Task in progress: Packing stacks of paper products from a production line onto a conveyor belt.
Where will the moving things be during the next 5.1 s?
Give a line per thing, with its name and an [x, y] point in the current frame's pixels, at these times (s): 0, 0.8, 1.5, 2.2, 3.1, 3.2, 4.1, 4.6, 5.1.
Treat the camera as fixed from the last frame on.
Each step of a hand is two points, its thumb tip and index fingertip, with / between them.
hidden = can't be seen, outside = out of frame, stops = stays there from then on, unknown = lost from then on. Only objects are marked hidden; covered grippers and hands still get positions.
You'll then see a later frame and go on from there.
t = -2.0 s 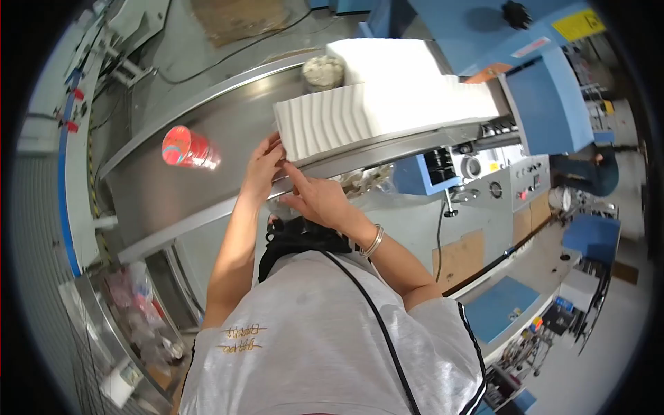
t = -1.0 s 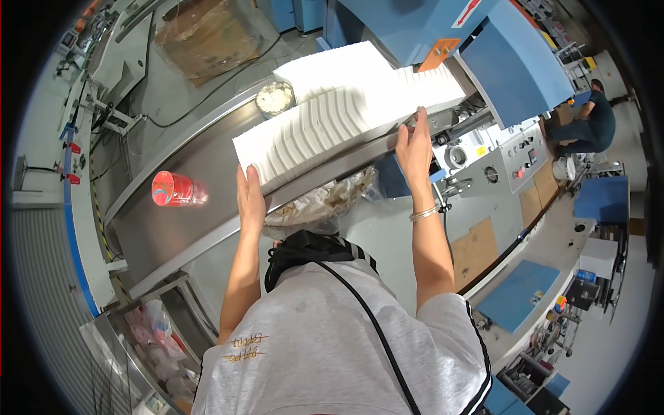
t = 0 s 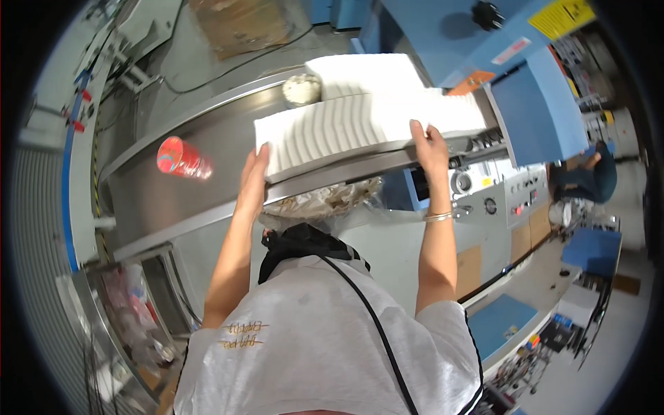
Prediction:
long stack of white napkins: [337, 127] [283, 144] [244, 144] [228, 164] [252, 144] [249, 143] [222, 161] [190, 163] [106, 255]
red cylindrical can: [183, 159] [183, 159] [183, 159] [169, 117] [391, 127] [391, 127] [391, 127] [391, 127] hidden
left hand: [264, 147]/[264, 149] [222, 173]/[214, 156] [183, 187]/[178, 178] [180, 191]/[175, 180] [176, 184]/[180, 176] [176, 183]/[180, 176] [145, 187]/[156, 181] [121, 206]/[122, 188] [90, 307]/[90, 303]
right hand: [412, 126]/[422, 131] [314, 158]/[342, 131] [258, 121]/[297, 90] [166, 133]/[171, 94] [290, 112]/[309, 110] [282, 114]/[303, 112] [219, 151]/[252, 138] [174, 163]/[192, 137] [83, 254]/[82, 242]

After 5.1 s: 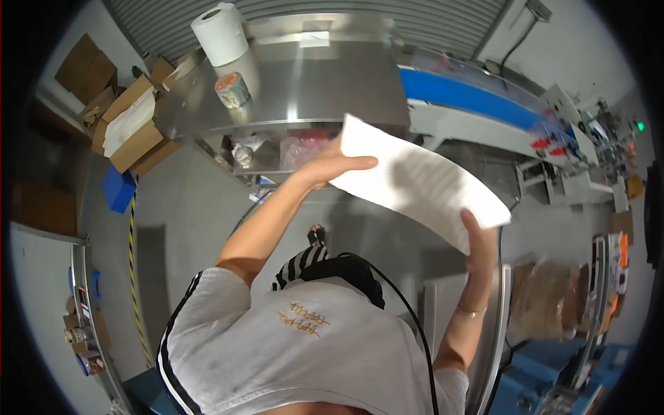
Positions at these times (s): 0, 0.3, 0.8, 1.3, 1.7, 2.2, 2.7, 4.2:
long stack of white napkins: [417, 182] [332, 96] [310, 77] [322, 92] [300, 85] [308, 79] [308, 74] [302, 76]
small white napkin bundle: hidden hidden hidden hidden hidden hidden [377, 72] [505, 96]
left hand: [379, 164]/[373, 135] [296, 92]/[295, 96] [294, 91]/[289, 120] [386, 98]/[375, 118] [382, 96]/[376, 101] [364, 97]/[358, 76] [361, 100]/[365, 89] [348, 99]/[350, 85]
right hand: [462, 212]/[470, 198] [375, 85]/[376, 87] [325, 48]/[334, 44] [262, 96]/[253, 91] [351, 57]/[342, 43] [368, 96]/[364, 85] [375, 102]/[371, 89] [441, 88]/[455, 83]

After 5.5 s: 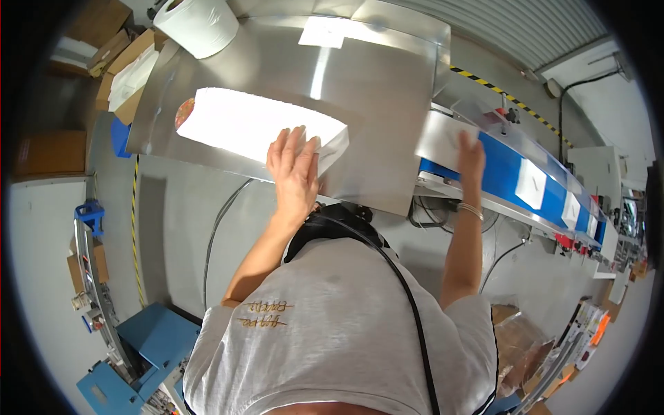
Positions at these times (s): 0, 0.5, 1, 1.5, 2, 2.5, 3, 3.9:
long stack of white napkins: [261, 124] [252, 123] [252, 124] [247, 123] [248, 122] [250, 122] [249, 123] [245, 120]
small white napkin bundle: [444, 140] [535, 182] [535, 182] [535, 182] [535, 182] [535, 182] [535, 182] hidden
small white napkin bundle: hidden [350, 148] [462, 144] stops
small white napkin bundle: hidden hidden hidden [309, 127] [315, 130] [317, 133] [316, 141] [582, 212]
right hand: [467, 139]/[464, 135] [366, 146]/[369, 134] [366, 144]/[372, 117] [337, 152]/[340, 125] [335, 154]/[337, 132] [340, 155]/[346, 126] stops

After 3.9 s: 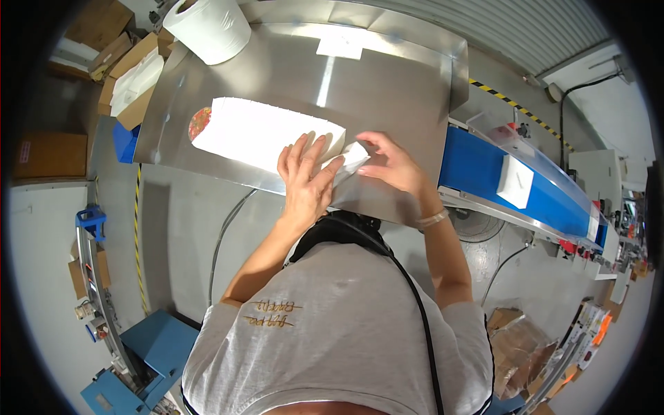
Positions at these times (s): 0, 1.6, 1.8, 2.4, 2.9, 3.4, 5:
long stack of white napkins: [268, 133] [256, 129] [256, 132] [249, 127] [248, 126] [248, 126] [248, 121]
small white napkin bundle: [353, 159] [564, 210] [564, 210] [564, 210] [564, 210] hidden hidden
small white napkin bundle: hidden [330, 158] [411, 147] [542, 191] [542, 191] [542, 191] hidden
small white napkin bundle: hidden hidden hidden [336, 146] [488, 163] stops
small white napkin bundle: hidden hidden hidden hidden [254, 137] [430, 141] [571, 217]
left hand: [329, 172]/[336, 157] [307, 164]/[312, 149] [293, 159]/[295, 142] [298, 158]/[295, 135] [292, 161]/[299, 147] [274, 151]/[275, 133] [255, 145]/[254, 128]
right hand: [366, 166]/[367, 141] [358, 153]/[360, 132] [435, 136]/[433, 138] [351, 145]/[352, 132] [402, 140]/[414, 116] [459, 138]/[456, 145] [432, 135]/[432, 132]

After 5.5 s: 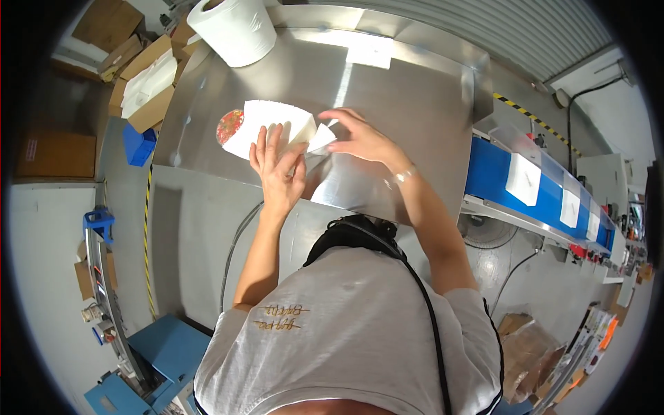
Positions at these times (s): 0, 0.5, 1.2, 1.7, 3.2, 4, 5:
long stack of white napkins: [272, 124] [272, 126] [268, 125] [265, 122] [419, 163] [414, 161] [407, 154]
small white napkin bundle: [322, 139] [477, 158] [544, 191] [544, 191] hidden hidden hidden
small white napkin bundle: hidden hidden [386, 143] [515, 175] [515, 175] hidden hidden
small white napkin bundle: hidden hidden hidden [297, 131] [598, 226] [598, 226] hidden
small white napkin bundle: hidden hidden hidden hidden hidden [518, 184] [587, 219]
left hand: [299, 156]/[300, 144] [283, 147]/[286, 130] [273, 147]/[270, 131] [277, 150]/[281, 137] [404, 185]/[419, 170] [396, 178]/[401, 158] [397, 180]/[405, 169]
right hand: [334, 146]/[330, 120] [484, 156]/[500, 150] [408, 131]/[410, 130] [392, 133]/[398, 110] [442, 179]/[448, 156] [508, 169]/[510, 172] [423, 174]/[422, 149]

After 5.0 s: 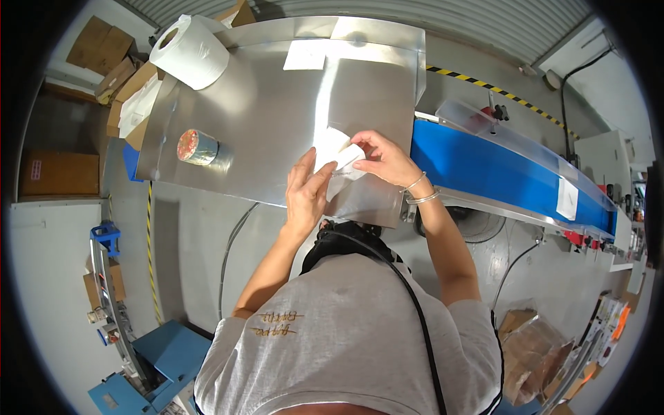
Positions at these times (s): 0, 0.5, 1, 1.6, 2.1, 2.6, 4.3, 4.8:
long stack of white napkins: [330, 147] [357, 152] [413, 193] [467, 175] [551, 186] [551, 186] hidden hidden
small white napkin bundle: [350, 161] [499, 166] [556, 194] [556, 194] [556, 194] hidden hidden hidden
left hand: [327, 175]/[331, 163] [329, 176]/[344, 164] [400, 174]/[414, 167] [434, 160]/[440, 139] [399, 197]/[404, 186] [398, 221]/[403, 218] unknown
right hand: [356, 165]/[354, 141] [503, 157]/[511, 160] [457, 160]/[421, 161] [488, 170]/[485, 165] [495, 222]/[503, 222] [387, 272]/[391, 270] [290, 332]/[285, 330] [305, 337]/[304, 334]

